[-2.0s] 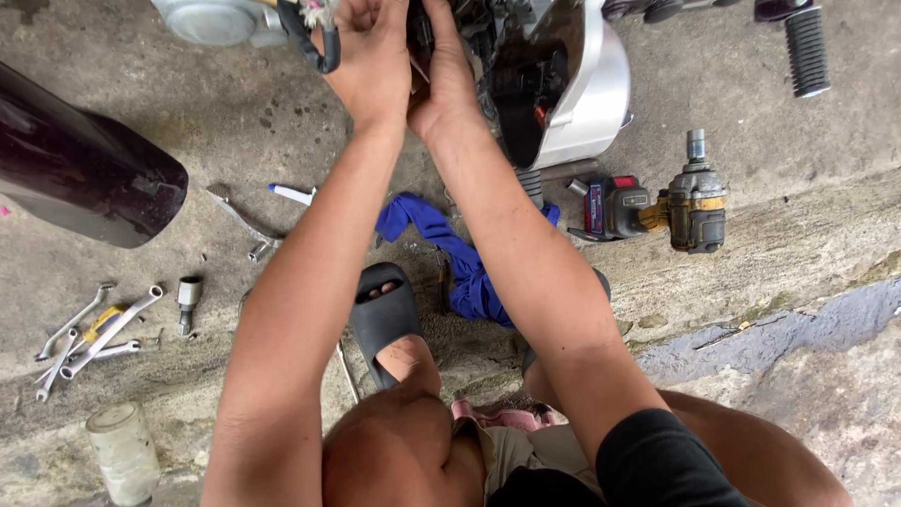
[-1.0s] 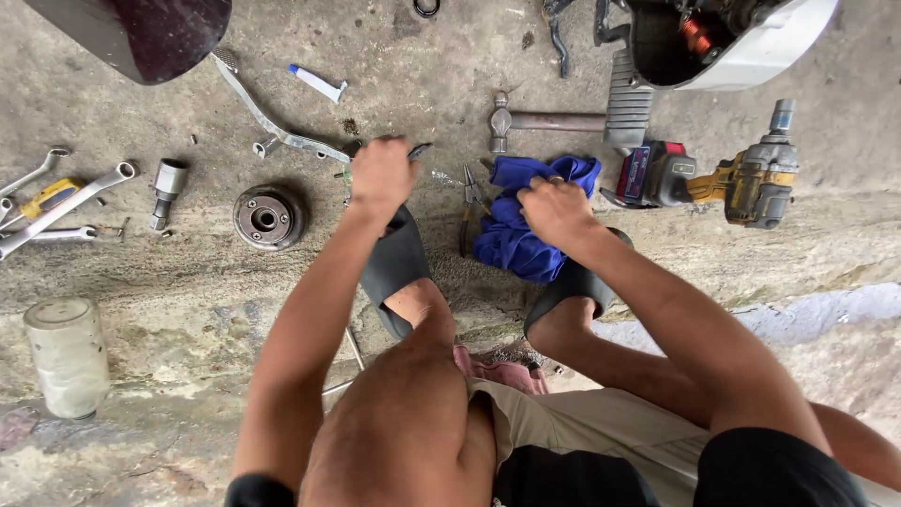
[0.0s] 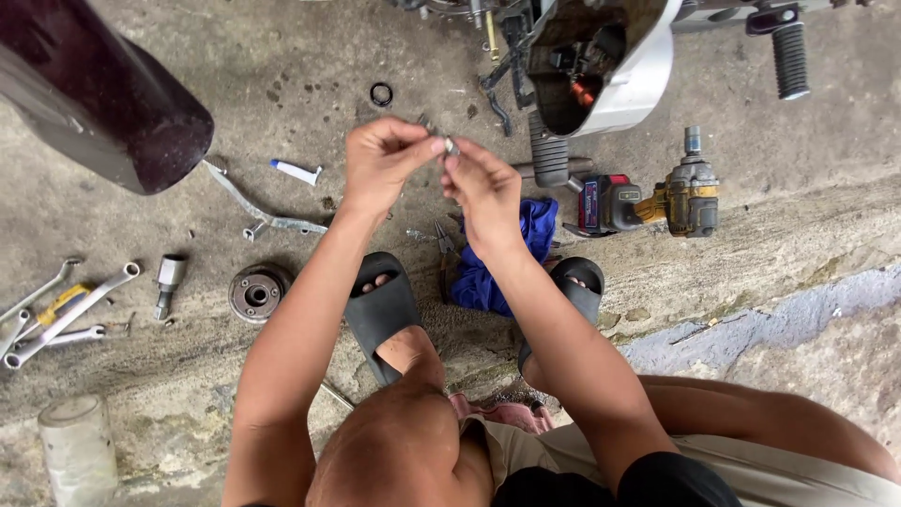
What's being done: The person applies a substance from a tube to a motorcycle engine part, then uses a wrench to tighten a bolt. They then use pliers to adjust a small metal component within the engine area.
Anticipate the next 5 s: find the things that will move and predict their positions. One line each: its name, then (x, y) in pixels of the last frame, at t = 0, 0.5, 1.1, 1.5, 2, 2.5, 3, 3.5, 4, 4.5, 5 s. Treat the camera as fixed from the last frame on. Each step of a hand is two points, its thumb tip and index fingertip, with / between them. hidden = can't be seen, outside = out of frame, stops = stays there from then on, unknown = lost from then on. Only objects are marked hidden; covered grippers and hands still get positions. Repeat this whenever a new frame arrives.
left hand: (449, 140)/(433, 128) outside outside outside outside outside outside outside outside outside outside/(486, 8)
right hand: (447, 159)/(450, 142) (486, 157)/(487, 150) (489, 171)/(490, 165) (486, 171)/(487, 165) (483, 174)/(483, 170) (490, 134)/(477, 126) (497, 69)/(479, 57) (499, 12)/outside (490, 14)/outside (496, 9)/outside (513, 6)/outside

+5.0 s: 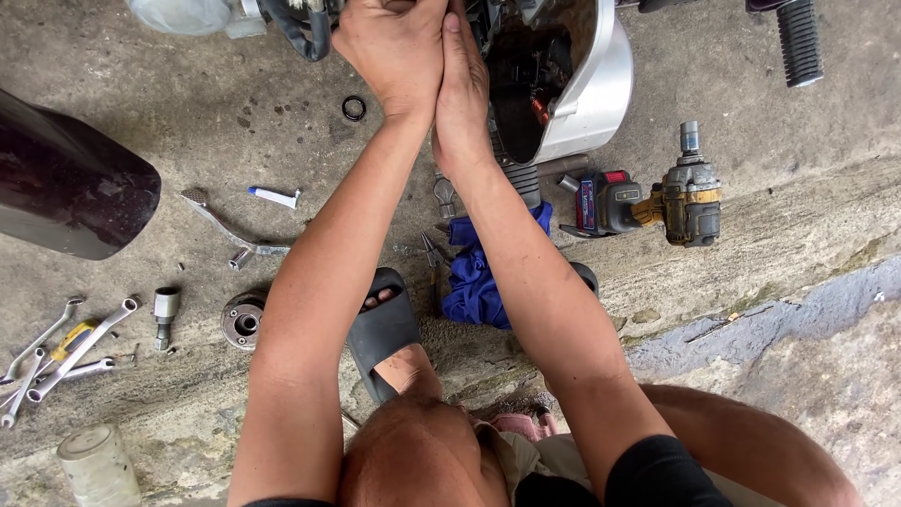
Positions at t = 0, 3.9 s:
right hand: (454, 23)/outside (474, 244)/(486, 235)

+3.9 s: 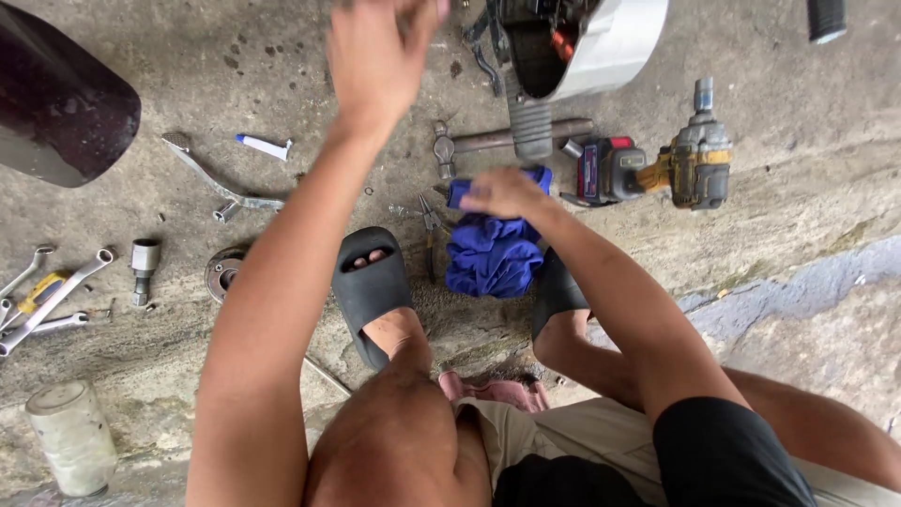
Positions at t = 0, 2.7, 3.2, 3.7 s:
ball-peen hammer with wooden handle: (498, 138) hidden hidden outside

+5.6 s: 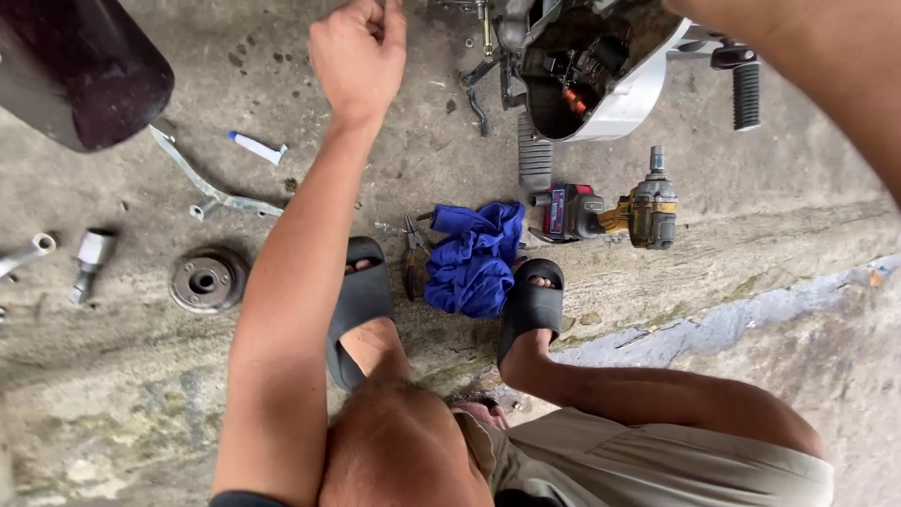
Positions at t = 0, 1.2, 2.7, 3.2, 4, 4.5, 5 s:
ball-peen hammer with wooden handle: hidden (450, 212) (469, 172) stops
pliers with yellow and black handles: (415, 248) (415, 248) (415, 248) (412, 251) (389, 230) (389, 228) (410, 221)
tiny metal circlip: hidden (363, 214) (378, 211) (379, 213) (344, 173) (340, 170) (366, 161)
left hand: (386, 2)/(396, 38) (356, 92)/(351, 109) (367, 215)/(366, 209) (373, 216)/(374, 207) (334, 173)/(328, 171) (332, 172)/(326, 169) (357, 164)/(353, 158)
right hand: (640, 24)/(631, 8) (464, 232)/(457, 202) (377, 221)/(373, 213) (420, 263)/(426, 259) (391, 265)/(378, 250) (394, 266)/(369, 240) (407, 265)/(380, 227)

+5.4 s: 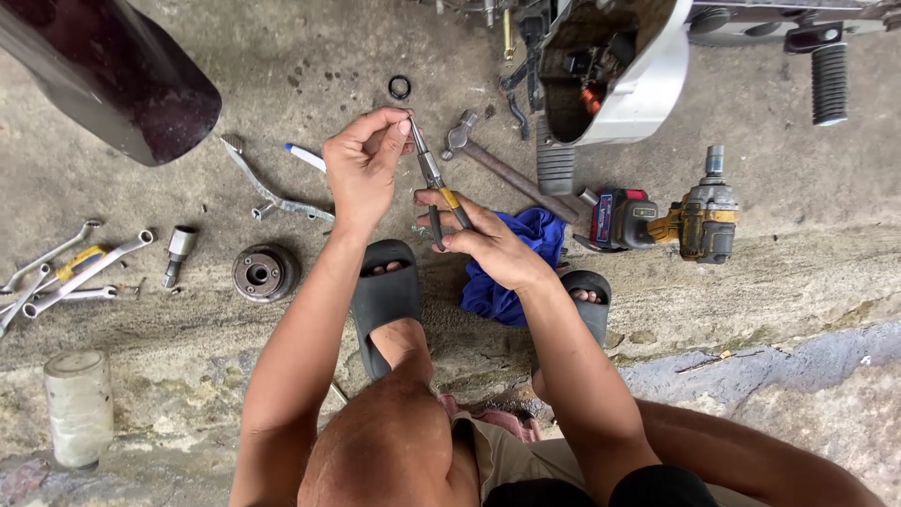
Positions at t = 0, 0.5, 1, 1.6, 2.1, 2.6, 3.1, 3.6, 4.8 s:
pliers with yellow and black handles: (436, 183) (502, 52) (515, 8) outside outside outside (526, 1) (518, 2) (514, 6)
left hand: (406, 123)/(406, 114) outside outside outside outside outside outside outside outside
right hand: (445, 240)/(419, 196) (493, 115)/(467, 70) (497, 91)/(472, 56) (509, 84)/(480, 52) (522, 60)/(489, 28) (567, 10)/(519, 5) (543, 57)/(496, 30) (524, 69)/(484, 38) (519, 68)/(483, 29)

